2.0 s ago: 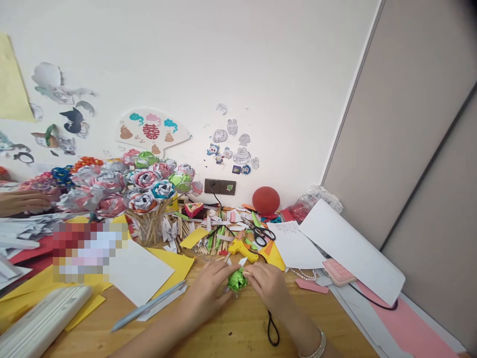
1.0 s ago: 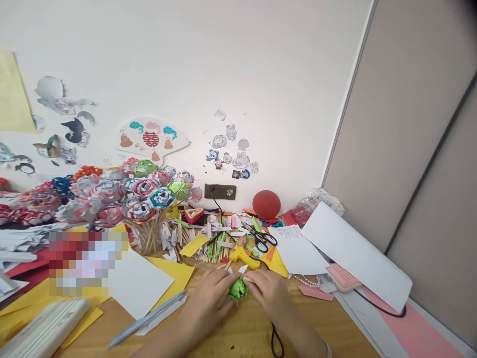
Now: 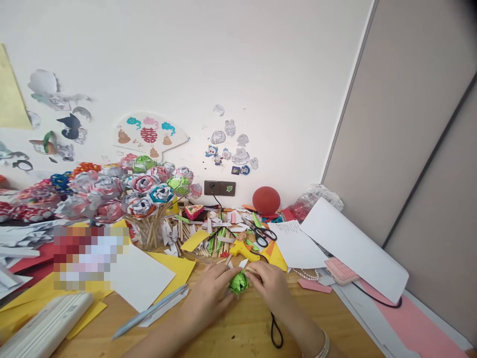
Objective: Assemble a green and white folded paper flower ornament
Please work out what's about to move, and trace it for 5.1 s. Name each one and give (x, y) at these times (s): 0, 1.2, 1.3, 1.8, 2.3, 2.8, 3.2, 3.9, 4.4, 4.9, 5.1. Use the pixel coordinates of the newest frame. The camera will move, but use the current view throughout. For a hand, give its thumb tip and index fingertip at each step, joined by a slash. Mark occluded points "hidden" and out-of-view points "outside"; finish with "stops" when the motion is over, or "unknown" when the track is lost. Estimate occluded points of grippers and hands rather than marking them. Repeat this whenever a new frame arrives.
green and white paper flower: (238, 282) (239, 283) (239, 283) (239, 283) (239, 286) (239, 284) (240, 285) (239, 278) (238, 272) (239, 279) (240, 280)
left hand: (230, 289)/(242, 269) (231, 290)/(242, 270) (231, 290)/(242, 270) (231, 291)/(242, 271) (232, 291)/(244, 273) (231, 289)/(244, 272) (231, 291)/(245, 273) (232, 287)/(240, 261) (234, 282)/(232, 265) (236, 291)/(237, 271) (237, 292)/(238, 274)
right hand: (248, 271)/(245, 273) (246, 272)/(245, 274) (247, 272)/(244, 275) (247, 274)/(244, 274) (246, 273)/(246, 278) (246, 273)/(247, 281) (247, 273)/(246, 278) (258, 260)/(248, 262) (253, 266)/(245, 264) (248, 275)/(243, 273) (248, 276)/(243, 276)

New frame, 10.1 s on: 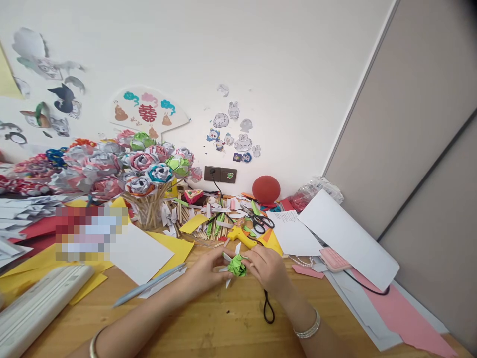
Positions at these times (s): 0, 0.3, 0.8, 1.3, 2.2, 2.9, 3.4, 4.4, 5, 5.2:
green and white paper flower: (237, 266) (237, 266) (237, 265) (237, 268) (234, 253) (236, 260) (230, 252) stops
thin wooden stick: hidden hidden hidden hidden (249, 251) (248, 250) (250, 249) (245, 260) stops
left hand: (233, 277)/(236, 262) (234, 277)/(237, 261) (235, 277)/(237, 262) (235, 279)/(237, 263) (236, 266)/(225, 254) (233, 268)/(233, 241) (231, 257)/(227, 239) (234, 262)/(226, 248) stops
right hand: (245, 258)/(244, 259) (246, 259)/(242, 260) (246, 260)/(242, 260) (246, 260)/(240, 262) (244, 255)/(241, 250) (248, 250)/(240, 247) (248, 253)/(243, 244) (240, 258)/(235, 258) (244, 260)/(231, 255) (240, 261)/(233, 251)

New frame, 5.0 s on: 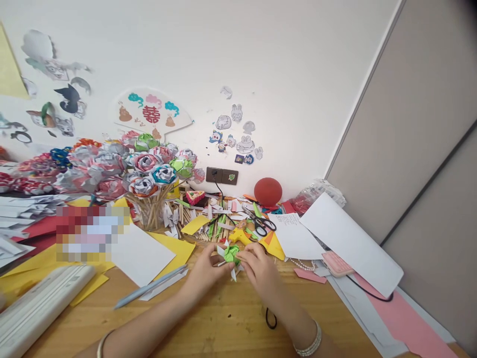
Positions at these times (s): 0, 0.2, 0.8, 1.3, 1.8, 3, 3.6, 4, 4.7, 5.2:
right hand: (246, 263)/(233, 257) (242, 264)/(235, 254) (239, 266)/(236, 258) (241, 263)/(236, 261) (242, 261)/(236, 261) (248, 260)/(235, 257) (242, 262)/(237, 262) stops

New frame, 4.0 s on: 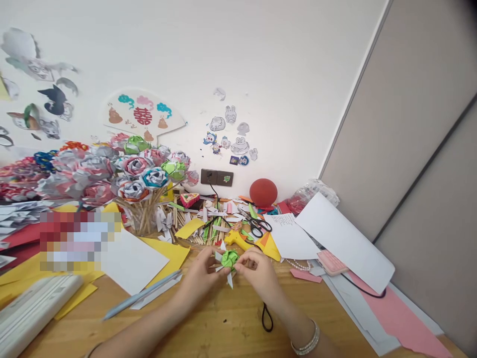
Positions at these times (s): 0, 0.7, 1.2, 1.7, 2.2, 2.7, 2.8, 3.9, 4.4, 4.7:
thin wooden stick: (243, 264) (239, 266) (240, 267) (244, 265) (252, 274) (256, 272) (256, 272) (254, 271) (256, 277) (255, 276)
left hand: (231, 267)/(224, 258) (232, 265)/(223, 256) (229, 264)/(222, 256) (231, 267)/(224, 257) (232, 264)/(224, 256) (229, 259)/(222, 255) (228, 258)/(222, 254) (232, 264)/(224, 257) (229, 258)/(221, 253) (228, 259)/(219, 252)
right hand: (237, 265)/(236, 267) (238, 263)/(234, 268) (240, 259)/(235, 265) (239, 263)/(237, 267) (238, 265)/(233, 264) (239, 270)/(229, 258) (239, 271)/(229, 258) (239, 262)/(236, 267) (236, 273)/(230, 264) (238, 275)/(229, 254)

